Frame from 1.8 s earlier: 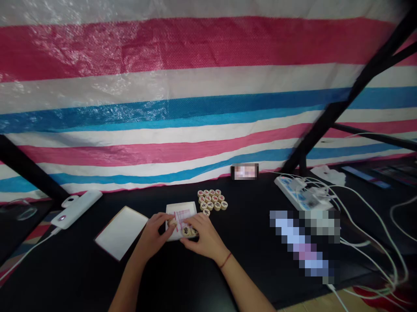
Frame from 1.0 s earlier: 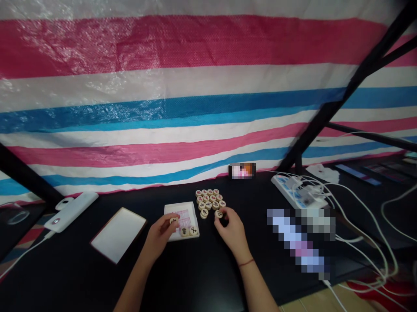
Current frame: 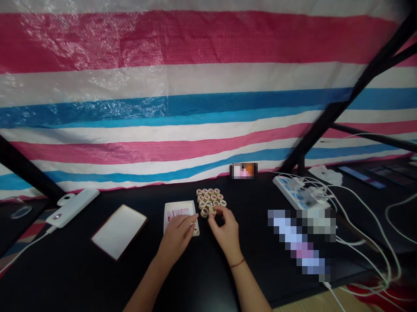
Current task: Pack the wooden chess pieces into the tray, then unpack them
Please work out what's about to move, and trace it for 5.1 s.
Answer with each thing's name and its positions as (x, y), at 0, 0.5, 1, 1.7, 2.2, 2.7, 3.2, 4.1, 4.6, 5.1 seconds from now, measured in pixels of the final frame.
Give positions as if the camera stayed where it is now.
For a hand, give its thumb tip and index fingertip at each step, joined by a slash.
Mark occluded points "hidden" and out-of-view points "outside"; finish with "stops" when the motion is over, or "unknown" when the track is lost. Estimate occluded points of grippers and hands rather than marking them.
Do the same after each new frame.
round wooden chess piece: hidden hidden hidden (185, 230) (184, 226) (183, 222) (223, 211) hidden hidden hidden
round wooden chess piece: hidden hidden hidden hidden hidden hidden hidden (185, 224) (208, 212) (218, 213)
left hand: (193, 225)/(199, 216) (201, 217)/(207, 210) (203, 216)/(206, 211) (181, 217)/(183, 216) (184, 225)/(186, 229) (186, 224)/(187, 222) (182, 218)/(183, 214) (188, 225)/(190, 212) (193, 229)/(195, 211) (191, 227)/(193, 217)
right hand: (212, 214)/(212, 210) (215, 218)/(212, 212) (215, 216)/(213, 215) (202, 223)/(203, 213) (193, 236)/(190, 218) (192, 236)/(191, 217) (221, 214)/(220, 204) (216, 217)/(214, 214) (211, 217)/(211, 211) (219, 215)/(218, 212)

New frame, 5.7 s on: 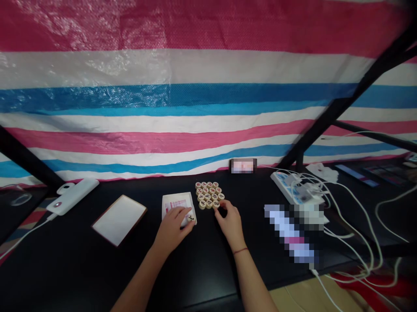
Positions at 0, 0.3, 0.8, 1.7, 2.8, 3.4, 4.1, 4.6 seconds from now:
round wooden chess piece: (191, 218) (191, 218) (190, 220) (210, 207) (224, 206) (224, 206) hidden hidden
round wooden chess piece: hidden hidden hidden (188, 216) (195, 219) (229, 204) (224, 204) (223, 204)
right hand: (218, 209)/(218, 204) (205, 221)/(200, 210) (196, 227)/(192, 213) (209, 211)/(209, 206) (193, 226)/(193, 216) (228, 205)/(230, 203) (224, 209)/(226, 204) (227, 208)/(229, 202)

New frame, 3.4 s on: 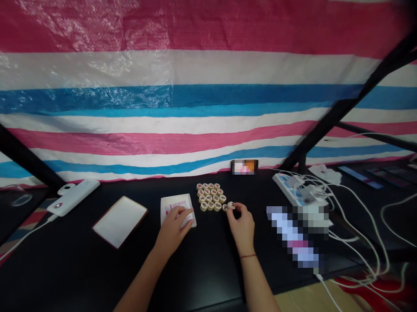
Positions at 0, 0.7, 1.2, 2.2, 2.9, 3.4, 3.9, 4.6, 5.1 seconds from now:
red-edged box lid: (120, 221) (120, 221) (120, 221) (120, 221) (120, 221) (120, 221) (122, 217) (125, 211) (125, 211)
folded red-and-white chessboard sheet: (177, 208) (177, 208) (177, 208) (178, 210) (216, 229) (222, 229) stops
left hand: (189, 219)/(194, 210) (188, 220)/(194, 217) (186, 217)/(188, 213) (161, 205)/(160, 194) (160, 208)/(162, 198) (161, 201)/(163, 195) unknown
right hand: (230, 207)/(232, 204) (225, 210)/(227, 205) (229, 210)/(231, 203) (187, 206)/(185, 206) (219, 231)/(215, 226) (194, 237)/(191, 241) (162, 238)/(164, 238) (173, 246)/(173, 244) (173, 240)/(174, 238)

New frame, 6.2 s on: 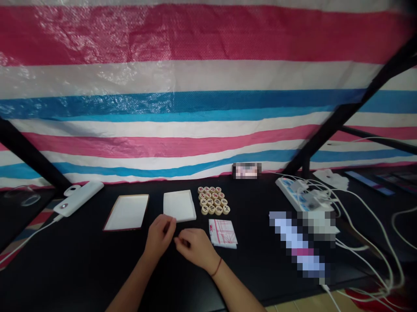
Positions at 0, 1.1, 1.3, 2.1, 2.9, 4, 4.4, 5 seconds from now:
white square tray: (179, 206) (181, 215) (181, 219) (184, 236) (187, 241) stops
folded red-and-white chessboard sheet: (223, 233) (219, 235) (212, 231) (183, 240) stops
round wooden chess piece: hidden hidden hidden hidden (200, 191) (188, 196) (182, 198) (191, 228)
round wooden chess piece: hidden hidden hidden hidden hidden hidden (182, 200) (191, 231)
left hand: (174, 220)/(174, 227) (164, 215)/(164, 201) (164, 222)/(166, 202) (171, 216)/(176, 214) (168, 218)/(172, 220) (165, 211)/(170, 209) unknown
right hand: (178, 239)/(182, 248) (223, 239)/(217, 234) (215, 237)/(209, 227) (176, 256)/(179, 243) (182, 246)/(182, 244) (197, 193)/(197, 191) (183, 198)/(181, 195) (190, 232)/(189, 222)

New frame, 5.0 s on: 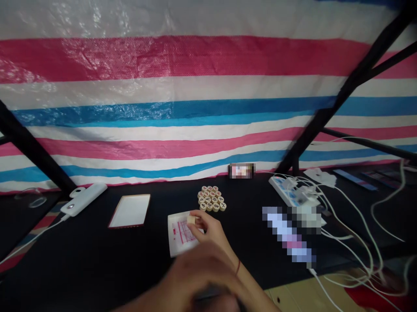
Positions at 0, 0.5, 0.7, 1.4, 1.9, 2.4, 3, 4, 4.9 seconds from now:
round wooden chess piece: (191, 219) (182, 220) (167, 215) (171, 220) (174, 224) stops
round wooden chess piece: (191, 223) (197, 217) (207, 213) (211, 214) (207, 217) (177, 221) (177, 221) hidden hidden
left hand: (203, 283)/(208, 270) (184, 222)/(186, 216) (171, 216)/(169, 211) (177, 223)/(176, 225) (176, 223)/(180, 215) (176, 226)/(181, 217) (176, 228)/(181, 216) (175, 229)/(180, 222) (175, 228)/(179, 222)
right hand: (190, 224)/(189, 215) (195, 220)/(195, 216) (210, 212)/(209, 210) (213, 210)/(210, 213) (204, 218)/(206, 215) (180, 225)/(175, 222) (180, 226)/(177, 224) (200, 189)/(202, 187) (203, 189)/(204, 185)

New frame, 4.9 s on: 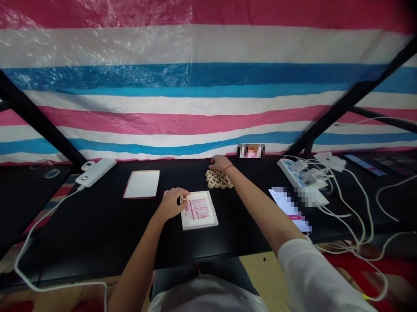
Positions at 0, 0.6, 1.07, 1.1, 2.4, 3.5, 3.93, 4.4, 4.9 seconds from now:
round wooden chess piece: (212, 161) (205, 160) (197, 187) (197, 186) (190, 198) (186, 200) stops
round wooden chess piece: hidden (205, 162) (198, 189) (198, 188) (213, 189) (190, 197) stops
left hand: (185, 200)/(189, 196) (186, 201)/(190, 191) (198, 189)/(200, 179) (198, 190)/(200, 180) (192, 199)/(195, 192) (185, 204)/(194, 190) (192, 204)/(196, 194) stops
right hand: (211, 167)/(212, 164) (205, 158)/(206, 157) (200, 181)/(198, 183) (201, 181)/(198, 184) (217, 183)/(216, 183) (194, 201)/(190, 196) (200, 197)/(196, 192) (215, 166)/(215, 166) (213, 166)/(216, 166)

